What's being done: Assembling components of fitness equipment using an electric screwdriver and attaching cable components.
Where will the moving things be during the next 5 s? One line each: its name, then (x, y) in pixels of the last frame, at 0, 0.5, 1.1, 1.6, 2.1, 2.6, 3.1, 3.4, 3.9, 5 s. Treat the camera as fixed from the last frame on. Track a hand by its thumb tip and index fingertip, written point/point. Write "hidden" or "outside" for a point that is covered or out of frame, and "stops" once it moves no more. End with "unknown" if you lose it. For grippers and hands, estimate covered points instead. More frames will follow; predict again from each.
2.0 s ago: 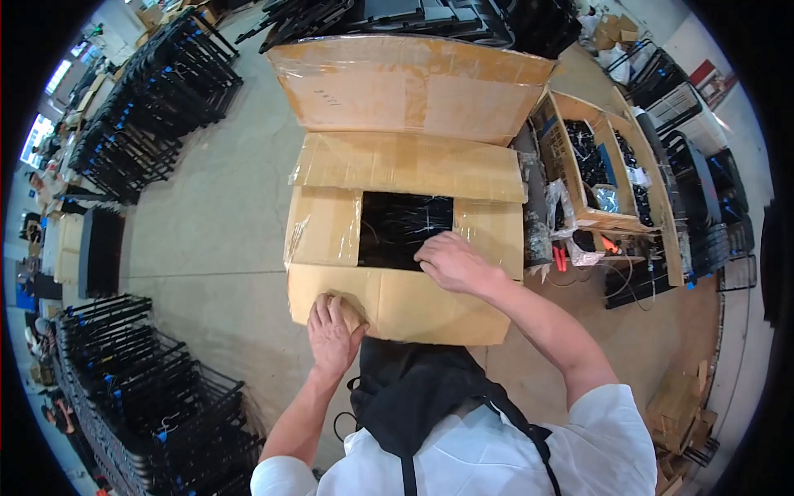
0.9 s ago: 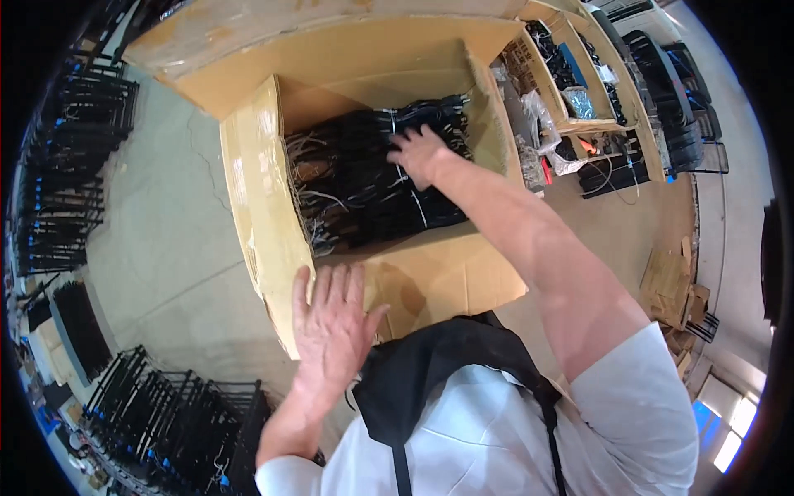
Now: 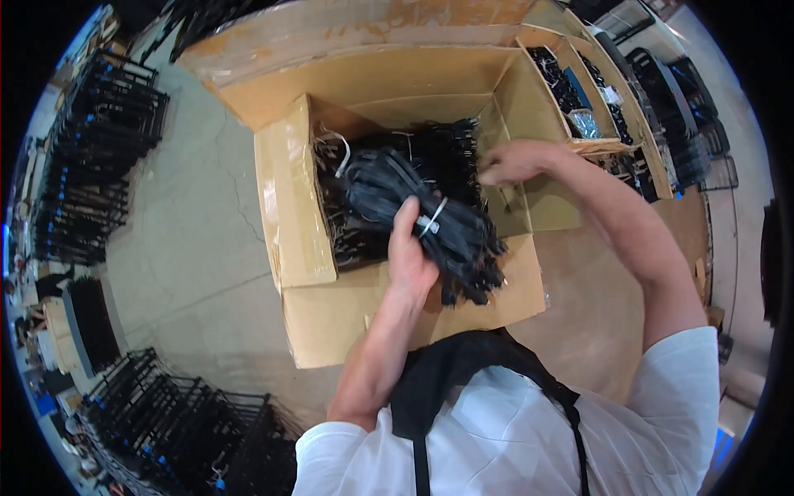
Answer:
cardboard box with taped flaps: (409, 211) (402, 194) (402, 194) (405, 191) (397, 201) stops
bundle of black power cords: (422, 223) (380, 284) (397, 267) (370, 305) (362, 322) (342, 367) (296, 446) (265, 383) (274, 324) (310, 491)
bundle of black power cords: (409, 141) (402, 146) (411, 199) (394, 259) (367, 277) (340, 320) (285, 418) (256, 336) (271, 275) (284, 461)
large bunch of black power cords: (411, 212) (411, 212) (411, 212) (411, 212) (414, 200) (413, 201) (407, 201) (436, 175) (682, 147) (505, 63)
white cord tie: (431, 221) (389, 290) (385, 257) (372, 317) hidden hidden hidden (257, 399) (248, 325) outside
left hand: (409, 200)/(429, 195) (357, 282)/(381, 251) (364, 264)/(391, 232) (349, 311)/(396, 257) (333, 335)/(399, 285) (378, 332)/(406, 325) (247, 426)/(291, 409) (236, 410)/(242, 344) (229, 328)/(245, 274) outside/(285, 456)
right hand: (487, 184)/(493, 173) (438, 149)/(429, 131) (443, 227)/(441, 212) (509, 187)/(511, 177) (449, 226)/(411, 178) (430, 200)/(404, 170) (424, 197)/(407, 173) (438, 177)/(428, 164) (682, 201)/(652, 119) (553, 73)/(489, 24)

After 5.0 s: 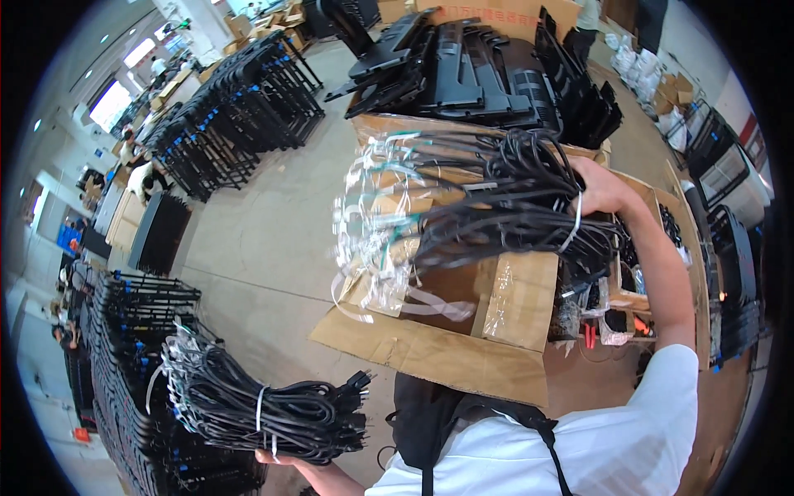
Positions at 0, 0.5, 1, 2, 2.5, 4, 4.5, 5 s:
cardboard box with taped flaps: (440, 304) (440, 304) (473, 256) (456, 287) stops
bundle of black power cords: (263, 430) (373, 392) (408, 313) (456, 262) (447, 272) (459, 273) stops
bundle of black power cords: (263, 402) (372, 358) (410, 284) (453, 241) (443, 252) (453, 257) stops
large bunch of black power cords: (502, 205) (482, 216) (518, 137) (465, 188) (445, 229) (463, 236) stops
white cord tie: (274, 446) (375, 402) (418, 319) (471, 262) (465, 276) hidden hidden hidden
left hand: (259, 449)/(268, 396) (356, 405)/(371, 370) (406, 316)/(424, 303) (463, 257)/(480, 273) (478, 281)/(472, 284) (456, 257)/(444, 256) (441, 246)/(415, 245) (418, 257)/(401, 261)
right hand: (571, 217)/(543, 173) (516, 213)/(501, 226) (593, 138)/(578, 94) (510, 185)/(490, 142) (484, 252)/(462, 221) (623, 363)/(623, 360) (661, 332)/(660, 328) (655, 334)/(653, 330)

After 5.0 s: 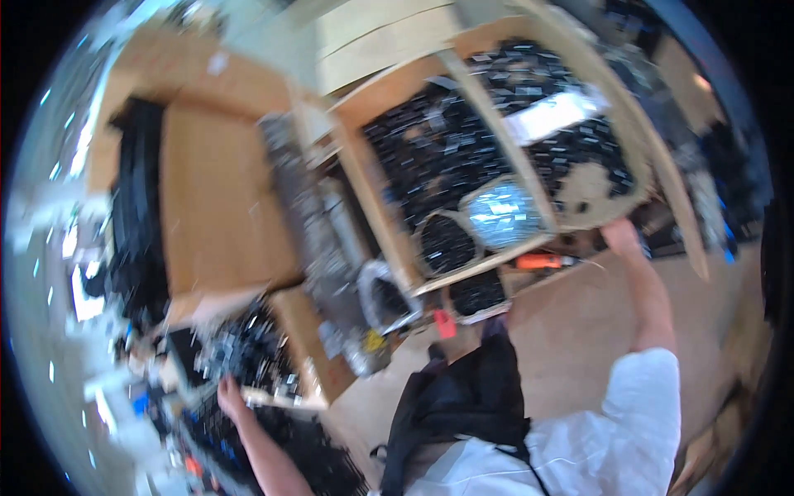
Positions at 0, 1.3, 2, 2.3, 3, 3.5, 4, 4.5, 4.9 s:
black-handled scissors: hidden (233, 369) (359, 359) (501, 356) (585, 240) hidden hidden hidden hidden
white cord tie: hidden (236, 365) (188, 413) (329, 349) hidden hidden hidden hidden hidden
black metal frame with blue clips: (758, 225) (758, 225) (758, 225) (758, 225) (758, 225) (758, 225) (765, 240) hidden (750, 288)
left hand: (229, 374)/(230, 375) (239, 368)/(244, 368) (181, 429)/(185, 427) (307, 330)/(314, 323) (402, 168)/(390, 159) (479, 321)/(483, 310) (649, 313)/(649, 305) unknown
right hand: (607, 227)/(604, 219) (245, 371)/(234, 365) (371, 374)/(362, 353) (502, 372)/(510, 347) (597, 249)/(593, 244) (613, 255)/(611, 251) (761, 227)/(757, 230) (759, 286)/(755, 282) (701, 294)/(690, 294)

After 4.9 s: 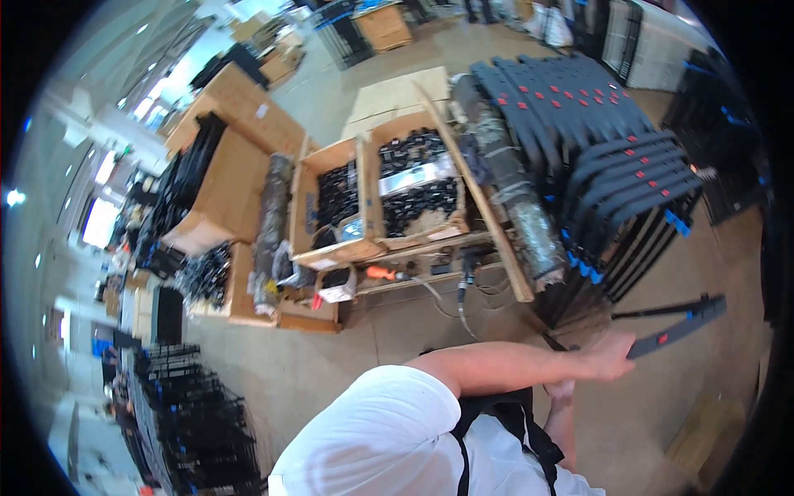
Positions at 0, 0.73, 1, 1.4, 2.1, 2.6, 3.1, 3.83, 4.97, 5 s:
black metal frame with blue clips: (639, 337) (463, 209) (376, 203) (333, 220) (397, 240) (400, 217) (400, 217) (397, 214) hidden hidden
black power screwdriver with hose: (468, 270) (468, 270) (468, 270) (468, 270) (468, 270) (474, 263) (485, 315) (537, 262) hidden hidden
left hand: (627, 366)/(625, 354) (339, 285)/(344, 286) (289, 270)/(294, 272) (267, 279)/(270, 283) (261, 281)/(254, 277) (362, 262)/(368, 260) (463, 247)/(472, 248) (540, 209)/(547, 219) (539, 182)/(545, 191) (539, 182)/(545, 191)
right hand: (577, 353)/(563, 351) (594, 360)/(584, 350) (612, 310)/(604, 316) (477, 223)/(474, 229) (465, 284)/(468, 283) (463, 267)/(467, 267) (478, 330)/(487, 335) (525, 241)/(531, 258) (515, 210)/(516, 214) (516, 210)/(516, 214)

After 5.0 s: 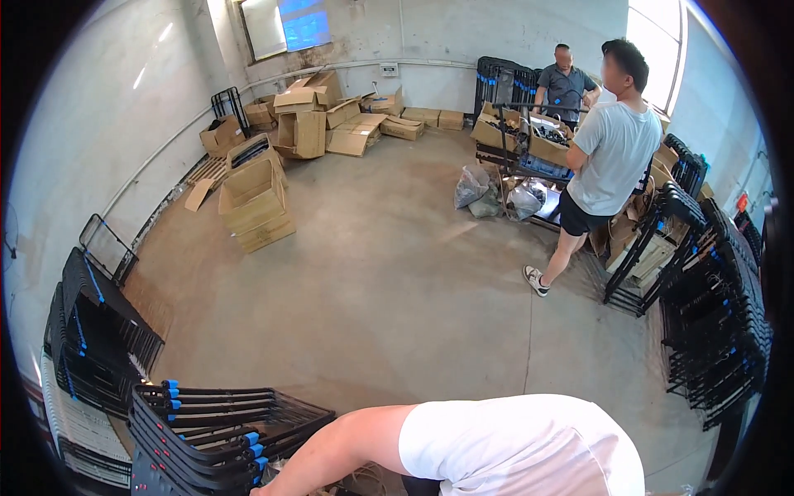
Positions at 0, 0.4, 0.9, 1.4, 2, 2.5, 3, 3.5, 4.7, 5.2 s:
black power screwdriver with hose: hidden hidden hidden outside outside outside (263, 478) outside hidden hidden
left hand: outside outside outside outside/(241, 494) outside outside (231, 494)/(242, 488) outside (495, 410)/(492, 408) (495, 374)/(492, 373)
right hand: outside outside outside outside/(279, 493) outside/(274, 490) (277, 493)/(279, 486) (273, 487)/(273, 482) outside outside unknown

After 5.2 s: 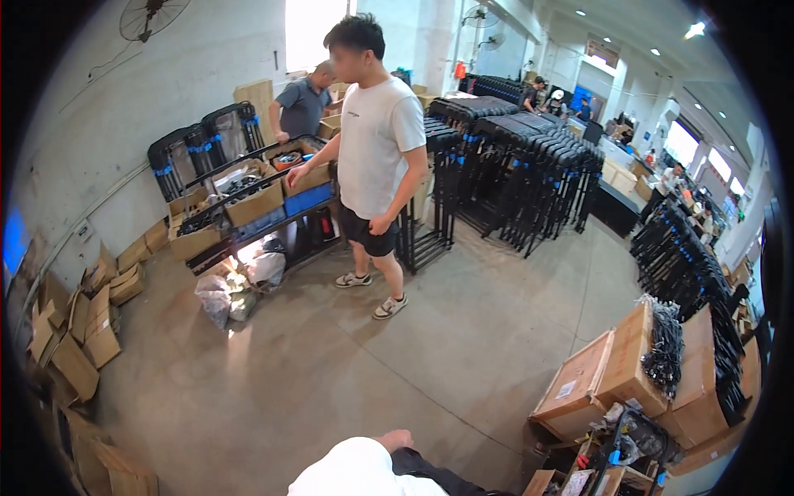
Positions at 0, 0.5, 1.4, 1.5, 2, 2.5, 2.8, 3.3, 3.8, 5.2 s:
left hand: (413, 445)/(408, 443) (394, 452)/(389, 450) (394, 452)/(390, 452) (393, 451)/(388, 452) (399, 447)/(395, 446) (397, 447)/(392, 445) (398, 446)/(393, 444) (404, 443)/(402, 442) (405, 441)/(400, 441) (398, 444)/(394, 445)

